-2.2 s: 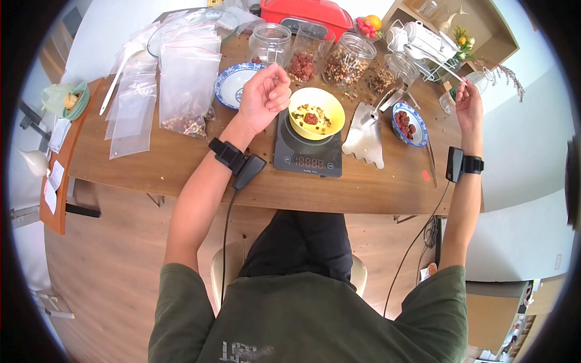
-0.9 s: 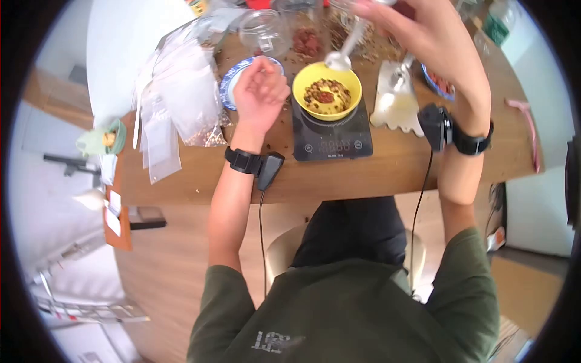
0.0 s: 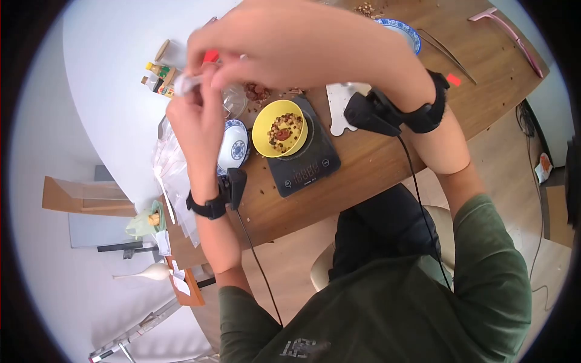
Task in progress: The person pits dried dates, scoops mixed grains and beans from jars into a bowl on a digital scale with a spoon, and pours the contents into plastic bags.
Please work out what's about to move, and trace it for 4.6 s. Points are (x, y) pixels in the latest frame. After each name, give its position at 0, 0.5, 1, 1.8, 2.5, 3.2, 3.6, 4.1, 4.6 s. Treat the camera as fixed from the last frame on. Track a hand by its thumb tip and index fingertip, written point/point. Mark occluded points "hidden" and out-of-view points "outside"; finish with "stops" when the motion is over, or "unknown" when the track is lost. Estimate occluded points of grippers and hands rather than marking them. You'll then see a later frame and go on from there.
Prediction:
small white long-handled spoon: (202, 79) (210, 37) (240, 45) (238, 46) (210, 63) (231, 150) (192, 103) (229, 48) (240, 51)
left hand: (214, 77)/(216, 76) (194, 35)/(204, 32) (225, 43)/(236, 41) (225, 43)/(237, 42) (178, 91)/(188, 82) (213, 160)/(223, 151) (168, 125)/(176, 112) (215, 50)/(225, 45) (221, 52)/(234, 49)
right hand: (223, 78)/(221, 71) outside outside outside outside (260, 0)/outside outside outside outside

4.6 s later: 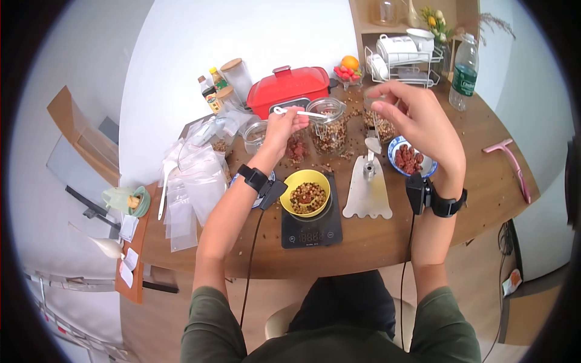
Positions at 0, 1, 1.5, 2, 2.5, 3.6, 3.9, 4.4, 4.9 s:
small white long-handled spoon: (305, 113) (263, 117) (263, 190) (260, 162) (292, 102) (300, 111) stops
left hand: (294, 107)/(302, 110) (236, 126)/(249, 121) (247, 193)/(257, 191) (245, 173)/(256, 168) (275, 100)/(286, 99) (247, 167)/(260, 170) (241, 173)/(257, 179) stops
right hand: (379, 106)/(379, 100) (336, 125)/(349, 131) (336, 125)/(350, 131) (336, 124)/(350, 130) (338, 124)/(354, 131) (338, 124)/(355, 132) (339, 123)/(356, 131) (340, 123)/(357, 129) (305, 151)/(319, 153)

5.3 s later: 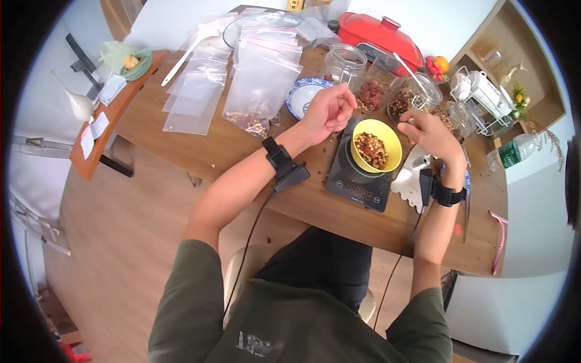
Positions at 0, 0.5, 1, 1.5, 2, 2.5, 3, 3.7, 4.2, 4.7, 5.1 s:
clear zip plastic bag: (194, 104) (194, 104) (205, 103) (229, 90) (434, 179) (442, 151) (426, 142) (449, 150) (443, 163) (401, 152) (365, 156)
left hand: (343, 85)/(353, 106) (275, 47)/(291, 49) (207, 80)/(210, 70) (201, 53)/(207, 52) (376, 101)/(385, 109) (409, 98)/(412, 108) (398, 84)/(398, 91) (422, 155)/(438, 81) (419, 175)/(422, 90) (366, 160)/(375, 77) (344, 159)/(355, 97)
right hand: (401, 127)/(405, 125) (418, 127)/(422, 125) (417, 133)/(420, 132) (416, 128)/(421, 126) (421, 145)/(423, 129) (424, 142)/(422, 134) (415, 154)/(428, 152) (433, 165)/(443, 161) (428, 167)/(428, 157) (432, 140)/(433, 121) (401, 145)/(413, 150)

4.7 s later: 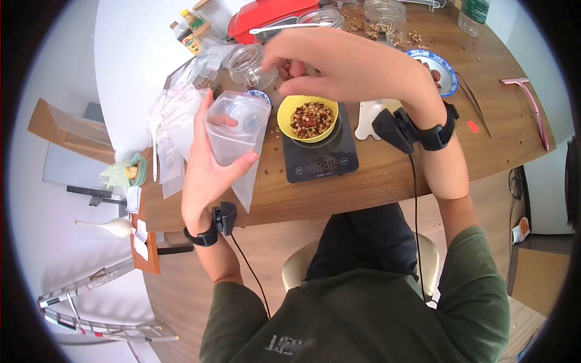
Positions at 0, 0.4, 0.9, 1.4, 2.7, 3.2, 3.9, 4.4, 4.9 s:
yellow bowl: (308, 116) (308, 116) (308, 113) (293, 100) (252, 89) (248, 91) (300, 104) (309, 113) (307, 114)
clear zip plastic bag: (240, 145) (256, 153) (258, 159) (269, 162) (270, 156) (247, 155) (213, 152) (184, 163) (166, 173)
left hand: (255, 158)/(209, 94) (269, 157)/(231, 109) (270, 161)/(234, 115) (285, 156)/(247, 111) (285, 135)/(221, 112) unknown
right hand: (289, 89)/(278, 70) (323, 97)/(342, 89) (333, 90)/(333, 90) (309, 69)/(310, 67) (263, 85)/(255, 78) (262, 84)/(250, 77) (307, 65)/(308, 66) (335, 90)/(334, 90) (334, 93)/(334, 90)

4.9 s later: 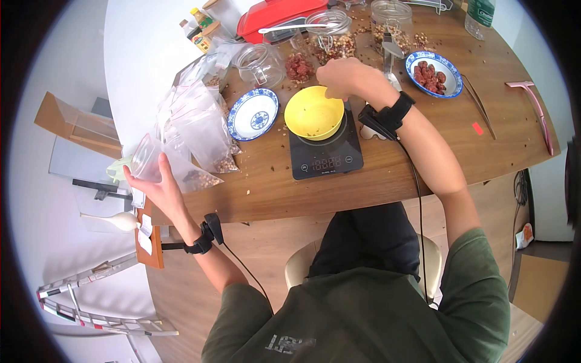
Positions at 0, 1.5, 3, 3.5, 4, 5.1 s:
clear zip plastic bag: (173, 167) (205, 153) stops
metal tweezers: (480, 105) (480, 105) (480, 105) (480, 105) (480, 105) (467, 68)
left hand: (160, 153)/(125, 167) (249, 84)/(259, 80) (245, 102)/(252, 83) (239, 101)/(244, 88) (244, 107)/(241, 93) (246, 107)/(246, 97)
right hand: (341, 92)/(340, 89) (335, 84)/(337, 79) outside outside (478, 36)/(468, 30) (473, 75)/(478, 70)

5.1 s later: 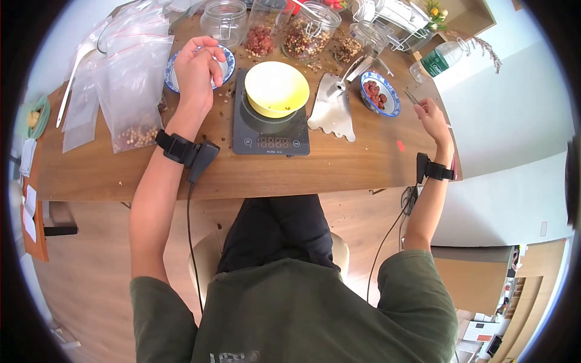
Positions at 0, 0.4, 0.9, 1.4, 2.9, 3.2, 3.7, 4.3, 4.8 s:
metal tweezers: (415, 101) (404, 109) (401, 109) (400, 100) (363, 90) (367, 91) (403, 91) (407, 126) (409, 118)
right hand: (416, 107)/(420, 105) (410, 118)/(412, 111) (405, 117)/(403, 110) (407, 109)/(406, 101) (376, 102)/(375, 93) (381, 103)/(378, 93) (405, 101)/(407, 95) (406, 124)/(411, 125) (409, 48)/(413, 63)

